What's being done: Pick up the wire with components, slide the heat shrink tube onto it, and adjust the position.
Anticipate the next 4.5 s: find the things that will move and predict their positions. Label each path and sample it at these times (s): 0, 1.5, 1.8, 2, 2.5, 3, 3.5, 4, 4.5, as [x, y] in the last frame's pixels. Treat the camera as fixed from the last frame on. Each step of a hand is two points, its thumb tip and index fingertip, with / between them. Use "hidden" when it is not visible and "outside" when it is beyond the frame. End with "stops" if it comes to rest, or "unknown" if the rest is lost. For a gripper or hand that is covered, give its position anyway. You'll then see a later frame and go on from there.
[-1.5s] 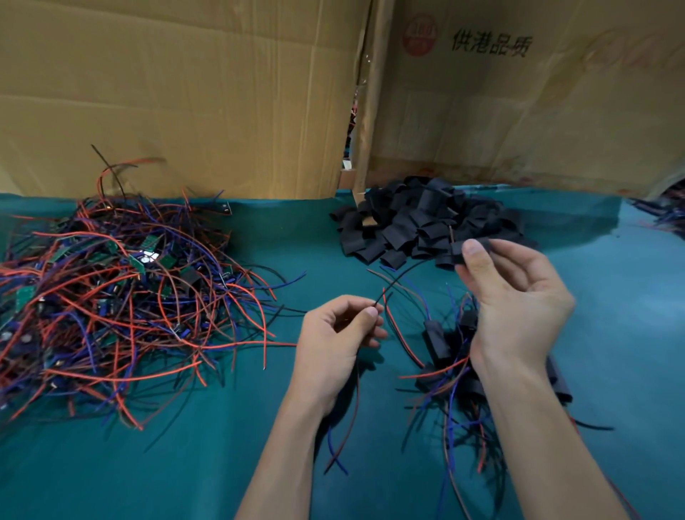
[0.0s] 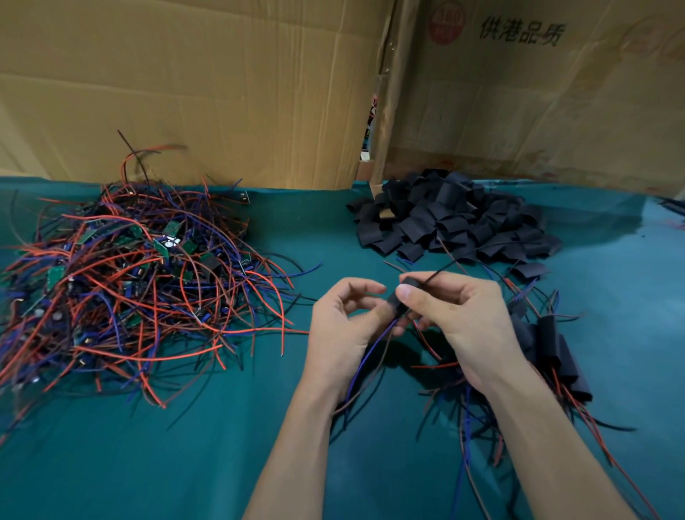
small circuit board with coloured wires: hidden [259, 238] [281, 153] [352, 224] [361, 305] [358, 305] [354, 311] [345, 311] [359, 315]
black heat shrink tube: hidden hidden hidden hidden [406, 250] [373, 270] [365, 290] [400, 197] [405, 192]
right hand: [400, 290]/[402, 281] [254, 238]/[255, 238] [279, 149]/[276, 150] [346, 213]/[351, 218] [391, 254]/[409, 245] [372, 289]/[365, 254] [363, 298]/[369, 283] [408, 184]/[413, 192] [410, 180]/[414, 190]

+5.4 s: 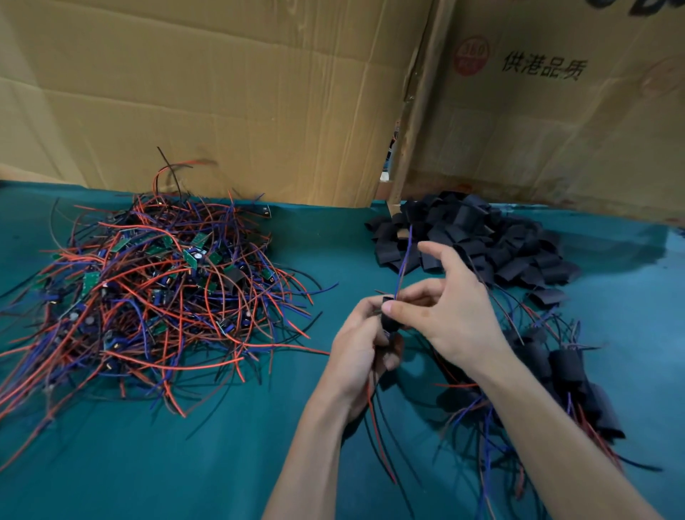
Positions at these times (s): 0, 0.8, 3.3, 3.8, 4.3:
small circuit board with coloured wires: [383, 333] [398, 308] hidden hidden hidden
black heat shrink tube: [391, 315] [420, 296] hidden hidden hidden
wired circuit board in a black sleeve: [232, 276] [232, 276] [232, 276] [238, 280] [328, 189]
left hand: [381, 345]/[398, 310] [393, 312]/[392, 306] unknown
right hand: [382, 307]/[414, 244] [430, 287]/[443, 275] [255, 276]/[247, 265] [225, 290]/[229, 265] [340, 197]/[335, 192]

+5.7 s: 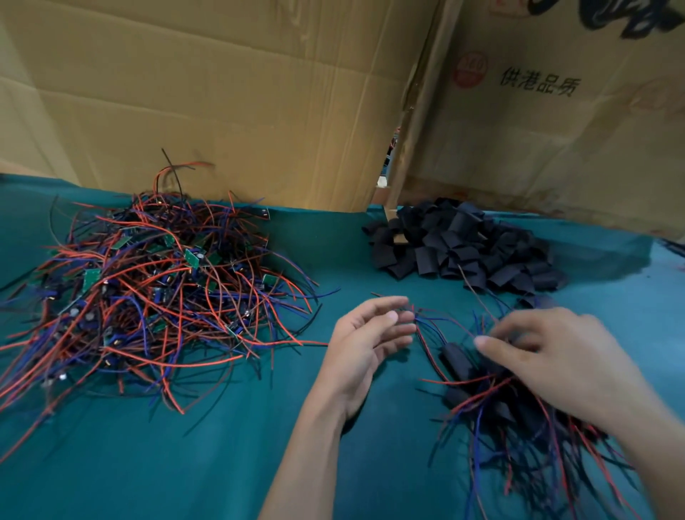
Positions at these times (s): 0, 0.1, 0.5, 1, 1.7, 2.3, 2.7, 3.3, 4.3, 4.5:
black heat shrink tube: hidden hidden [383, 256] [327, 247] [372, 286] [416, 323] [408, 325] [372, 343] [345, 356] [350, 356]
small green circuit board: [270, 280] [270, 280] [270, 280] [270, 280] [312, 232] [373, 305] [271, 283] hidden hidden hidden
left hand: [394, 320]/[408, 309] [395, 322]/[408, 312] [384, 318]/[395, 307] [380, 325]/[389, 309] [376, 325]/[384, 311] [377, 313]/[378, 296] [281, 287]/[275, 263] [93, 336]/[93, 327] [281, 308]/[272, 297] [281, 314]/[275, 302]
right hand: [470, 343]/[491, 354] [489, 330]/[511, 345] [363, 266]/[387, 251] [323, 247]/[304, 241] [303, 238]/[311, 235] [377, 322]/[380, 305] [372, 319]/[376, 322] [341, 340]/[346, 335] [320, 354]/[328, 349] [311, 362]/[319, 369]

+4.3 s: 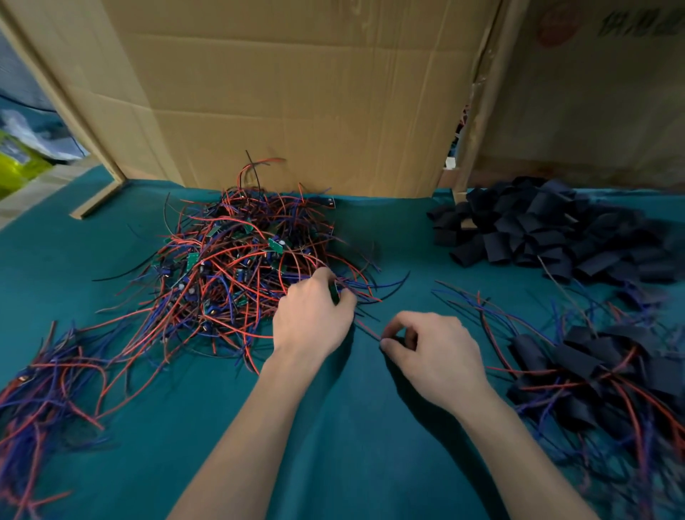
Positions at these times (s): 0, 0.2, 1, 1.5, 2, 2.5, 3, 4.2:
black heat shrink tube: [406, 340] [410, 339] [471, 320] [507, 309] [458, 305] [429, 304] [532, 262] [461, 300]
small circuit board with red, black and brown wires: [334, 293] [334, 296] [419, 322] [416, 342] [425, 342] [414, 336] [430, 357] [448, 319]
left hand: [345, 290]/[336, 280] [345, 296]/[339, 285] [409, 305]/[420, 308] [432, 307]/[445, 310] [433, 311]/[437, 309] [423, 303]/[425, 304] [457, 326]/[467, 333] [445, 325]/[438, 316]
right hand: [381, 336]/[389, 332] [371, 342]/[379, 350] [432, 293]/[434, 315] [494, 295]/[482, 265] [433, 284]/[423, 267] [408, 301]/[419, 284] [541, 260]/[541, 252] [466, 290]/[472, 268]

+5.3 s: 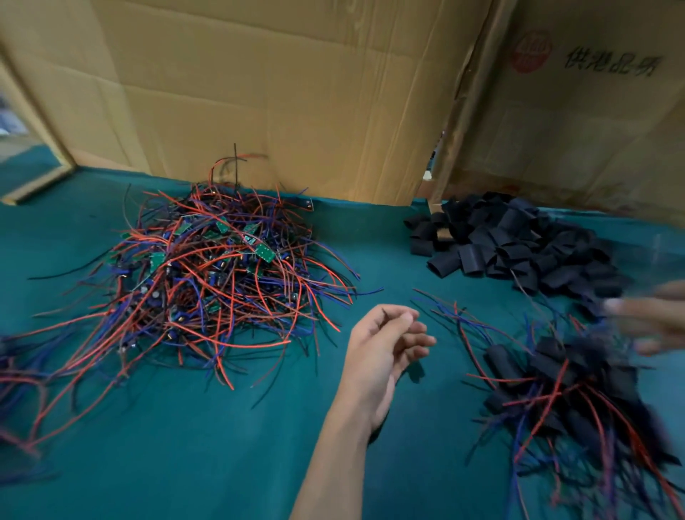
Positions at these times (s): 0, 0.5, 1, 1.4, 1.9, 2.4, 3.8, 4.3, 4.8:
green circuit board with red and black wires: [264, 252] [262, 254] [348, 201] [409, 323] [419, 337] [402, 333] [417, 348] [405, 341] [417, 349]
black heat shrink tube: hidden hidden hidden [443, 262] [440, 262] [411, 302] [431, 331] [459, 319] [520, 288]

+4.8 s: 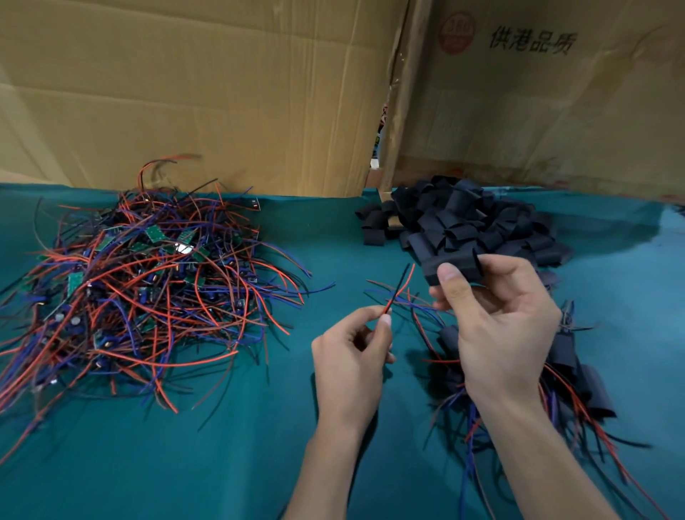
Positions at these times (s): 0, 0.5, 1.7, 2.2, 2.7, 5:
green circuit board with red and black wires: [366, 341] [367, 345] [374, 347] [406, 339] [393, 327] hidden
black heat shrink tube: [453, 268] [448, 271] [411, 302] [466, 272] [411, 302] hidden
left hand: [388, 316]/[395, 314] [390, 319]/[390, 311] [409, 326]/[389, 306] [415, 356]/[404, 329] [395, 345]/[390, 321] [362, 320]/[370, 312]
right hand: [447, 265]/[471, 265] [444, 266]/[472, 264] [407, 303]/[420, 296] [460, 268]/[485, 271] [405, 302]/[415, 299] [309, 149]/[302, 160]

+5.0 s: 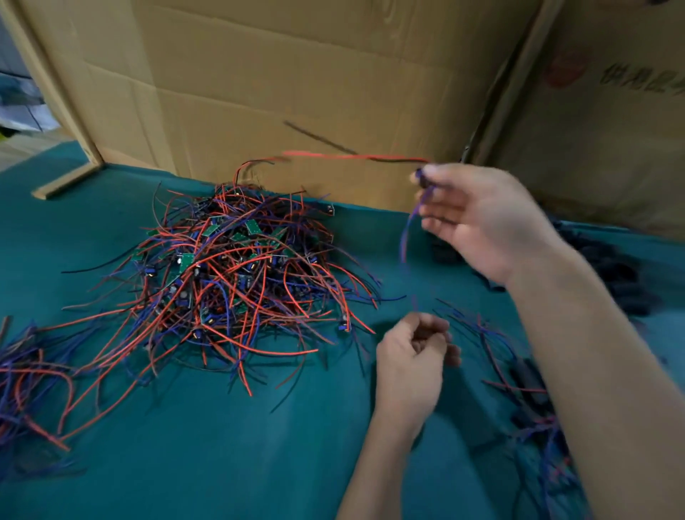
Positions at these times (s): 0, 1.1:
small circuit board with coloured wires: [425, 178] [435, 350]
left hand: [435, 338]/[448, 332] [447, 318]/[455, 297]
right hand: [423, 169]/[416, 179] [490, 282]/[504, 278]

